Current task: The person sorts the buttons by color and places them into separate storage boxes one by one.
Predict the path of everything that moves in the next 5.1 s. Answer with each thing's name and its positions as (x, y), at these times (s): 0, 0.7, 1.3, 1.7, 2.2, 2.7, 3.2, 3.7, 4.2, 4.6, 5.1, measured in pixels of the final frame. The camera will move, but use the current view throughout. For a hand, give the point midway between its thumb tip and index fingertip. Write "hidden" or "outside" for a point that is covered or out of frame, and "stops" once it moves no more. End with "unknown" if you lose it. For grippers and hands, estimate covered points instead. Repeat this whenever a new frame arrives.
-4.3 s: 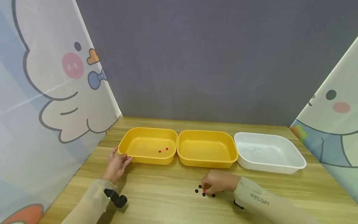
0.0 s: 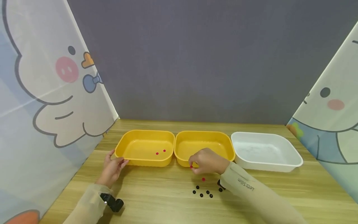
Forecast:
small red button: (191, 166) (180, 157) (172, 151) (167, 151) (164, 149) (163, 148) (161, 148) (162, 146) (160, 144) (157, 143) (161, 147)
right hand: (192, 171) (180, 162) (172, 156) (168, 156) (164, 153) (162, 153) (161, 153) (162, 150) (161, 148) (158, 147) (155, 143)

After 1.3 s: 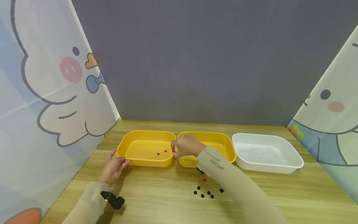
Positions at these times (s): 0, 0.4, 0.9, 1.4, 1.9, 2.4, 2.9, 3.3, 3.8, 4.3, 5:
small red button: (173, 151) (169, 151) (165, 149) (164, 148) (163, 148) (164, 146) (161, 145) (158, 144) (162, 148) stops
right hand: (174, 156) (169, 156) (165, 154) (163, 153) (162, 153) (163, 151) (163, 148) (160, 147) (157, 143) (167, 157) (198, 172)

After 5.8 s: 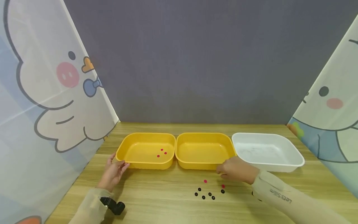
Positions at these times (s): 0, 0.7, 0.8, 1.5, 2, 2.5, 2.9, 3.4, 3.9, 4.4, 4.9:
small red button: (223, 186) (223, 186) (223, 186) (223, 185) (223, 184) (223, 183) (224, 184) (224, 183) (223, 178) (220, 172) (217, 171)
right hand: (222, 180) (227, 187) (227, 188) (225, 191) (225, 191) (226, 192) (228, 191) (227, 189) (226, 185) (222, 177) (219, 175)

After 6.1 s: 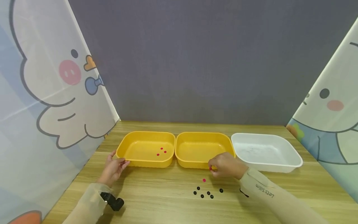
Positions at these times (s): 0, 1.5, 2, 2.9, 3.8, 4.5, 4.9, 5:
small red button: (211, 168) (205, 167) (201, 166) (188, 162) (176, 156) (168, 151) (164, 148) (163, 146)
right hand: (212, 173) (206, 171) (202, 170) (188, 165) (177, 161) (169, 155) (164, 152) (163, 151)

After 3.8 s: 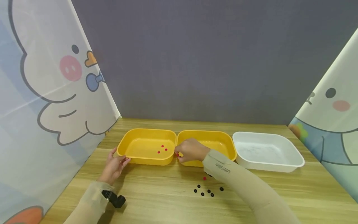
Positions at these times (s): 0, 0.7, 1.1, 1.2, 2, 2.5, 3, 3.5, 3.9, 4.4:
small red button: (177, 154) (169, 150) (165, 146) (164, 145) (162, 153) (160, 158) (160, 158) (160, 158) (160, 158) hidden
right hand: (178, 159) (169, 153) (165, 150) (164, 149) (158, 147) (168, 146) (186, 155) (200, 164) (205, 170) (205, 177)

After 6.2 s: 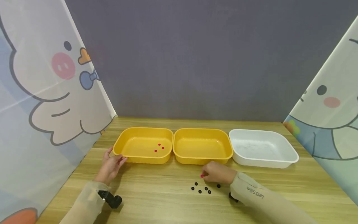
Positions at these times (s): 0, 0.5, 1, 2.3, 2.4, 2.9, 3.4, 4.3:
small red button: (202, 176) (201, 176) (201, 176) (201, 179) (201, 181) (193, 176) (187, 170) (185, 164)
right hand: (204, 182) (203, 183) (204, 183) (205, 185) (205, 187) (194, 182) (189, 175) (186, 169)

